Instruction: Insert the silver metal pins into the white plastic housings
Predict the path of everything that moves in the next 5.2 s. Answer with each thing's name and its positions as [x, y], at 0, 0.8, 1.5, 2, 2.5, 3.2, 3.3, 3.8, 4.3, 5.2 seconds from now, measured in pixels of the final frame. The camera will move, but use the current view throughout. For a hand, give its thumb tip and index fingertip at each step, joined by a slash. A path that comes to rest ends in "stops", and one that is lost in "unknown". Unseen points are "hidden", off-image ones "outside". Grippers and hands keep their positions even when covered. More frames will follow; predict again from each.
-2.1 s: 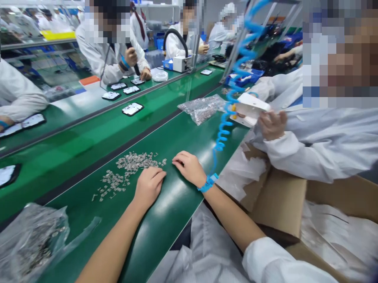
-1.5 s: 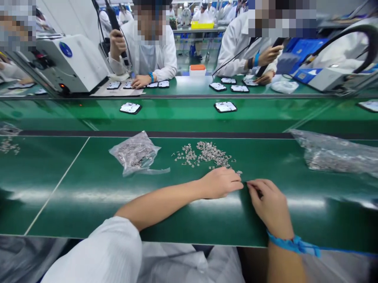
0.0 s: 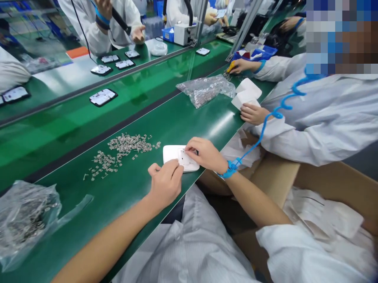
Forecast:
small silver metal pin: [184, 151] [182, 151] [183, 151] [183, 150] [183, 151] [182, 150] [182, 149] [199, 156] [193, 147] [189, 151]
left hand: [174, 171]/[183, 169] [187, 172]/[193, 175] [172, 152]/[177, 155] [178, 152]/[178, 159] [175, 153]/[178, 157] [173, 154]/[177, 158] [173, 154]/[178, 159] [199, 159]/[196, 153] [200, 167]/[193, 162] [200, 169]/[193, 162]
right hand: [187, 151]/[186, 153] [183, 152]/[187, 150] [189, 154]/[184, 153] [189, 154]/[183, 155] [187, 153]/[185, 156] [186, 150]/[185, 148] [188, 148]/[185, 146] [202, 161]/[199, 156] [196, 149]/[193, 150] [190, 149]/[189, 150]

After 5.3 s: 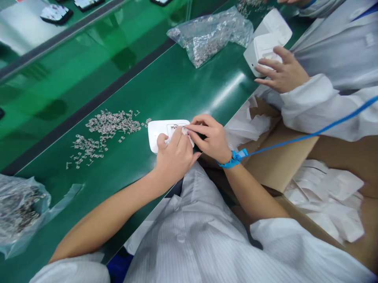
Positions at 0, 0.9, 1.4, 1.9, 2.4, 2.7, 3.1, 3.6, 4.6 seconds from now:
white plastic housing: [169, 136] [170, 136] [169, 136] [168, 136] [169, 136] [169, 137] [79, 212] [48, 247] [48, 247]
white plastic housing: [263, 53] [263, 53] [263, 53] [263, 53] [263, 53] [263, 53] [211, 100] [144, 158] [145, 159]
small silver metal pin: [183, 128] [183, 128] [175, 127] [172, 127] [172, 128] [176, 128] hidden hidden hidden
left hand: [197, 149]/[192, 140] [202, 155]/[189, 144] [202, 156]/[187, 145] [201, 157]/[187, 143] [201, 157]/[187, 145] [201, 157]/[186, 143] [114, 208]/[101, 202] [185, 179]/[174, 161] [177, 174]/[171, 167]
right hand: [190, 130]/[184, 130] [187, 127]/[183, 121] [178, 126]/[174, 125] [179, 129]/[173, 133] [179, 131]/[172, 133] [192, 125]/[183, 125] [208, 122]/[214, 109] [151, 117]/[148, 118] [173, 157]/[167, 157]

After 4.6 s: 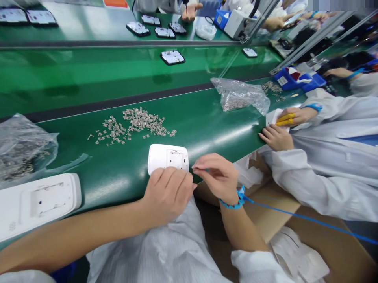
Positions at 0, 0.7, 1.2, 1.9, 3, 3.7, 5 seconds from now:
small silver metal pin: [193, 167] [187, 170] [173, 153] stops
left hand: [194, 184]/[191, 176] [186, 181]/[189, 184] [193, 187]/[183, 170] [194, 186]/[182, 173] [188, 194]/[182, 168] [191, 190]/[182, 171] [189, 183]/[184, 167]
right hand: [194, 169]/[195, 167] [192, 178]/[189, 179] [176, 153]/[176, 156] [183, 161]/[174, 156] [183, 157]/[175, 150] [178, 145]/[173, 139] [178, 153]/[176, 157]

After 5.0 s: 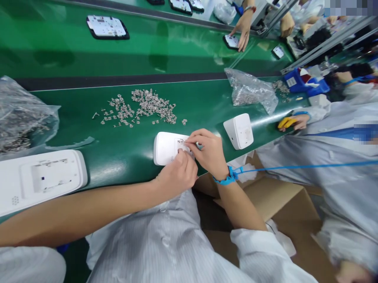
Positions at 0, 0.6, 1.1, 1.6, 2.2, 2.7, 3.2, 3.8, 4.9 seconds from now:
white plastic housing: [174, 149] [174, 149] [175, 149] [175, 150] [173, 148] [173, 146] [171, 146] [173, 146] [102, 178]
small silver metal pin: [184, 141] [190, 145] [185, 142] [185, 143] [182, 141] [184, 138] [177, 137] [179, 137] hidden
left hand: [196, 172]/[192, 156] [192, 167]/[192, 156] [189, 164]/[191, 157] [189, 164]/[190, 158] [193, 164]/[190, 158] [191, 167]/[187, 153] [191, 167]/[187, 154] [191, 168]/[187, 153] [144, 183]/[128, 179]
right hand: [188, 142]/[186, 146] [194, 145]/[190, 144] [194, 151]/[186, 144] [194, 151]/[185, 143] [190, 150]/[184, 143] [190, 142]/[186, 134] [184, 137]/[183, 135] [187, 137]/[184, 136] unknown

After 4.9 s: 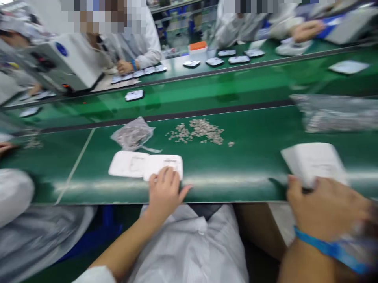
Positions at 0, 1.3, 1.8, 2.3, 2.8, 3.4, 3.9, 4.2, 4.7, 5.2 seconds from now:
white plastic housing: [164, 168] [136, 157] stops
small silver metal pin: hidden [227, 138] [235, 136] [226, 161] stops
left hand: [188, 182]/[178, 175] [245, 209]/[233, 176] [242, 209]/[233, 176] [240, 202]/[235, 177] [239, 200]/[235, 177] [237, 197]/[233, 177] [238, 199]/[231, 178] [237, 202]/[232, 179] [240, 208]/[233, 178] [238, 205]/[233, 178]

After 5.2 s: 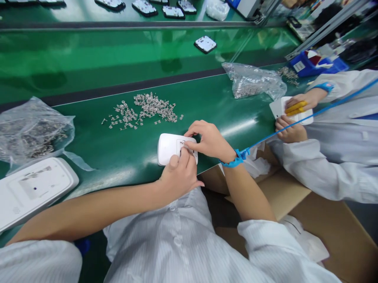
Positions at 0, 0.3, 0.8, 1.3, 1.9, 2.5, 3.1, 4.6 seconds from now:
left hand: [201, 178]/[193, 155] [201, 179]/[191, 156] [200, 173]/[192, 154] [202, 173]/[195, 154] [203, 172]/[196, 155] [207, 174]/[194, 153] [206, 173]/[193, 155] [203, 177]/[190, 160]
right hand: [186, 142]/[185, 141] [188, 131]/[186, 130] [177, 118]/[176, 118] [198, 117]/[190, 119] [204, 131]/[201, 131] [192, 140]/[190, 144] [192, 141]/[192, 140] [190, 139]/[189, 139]

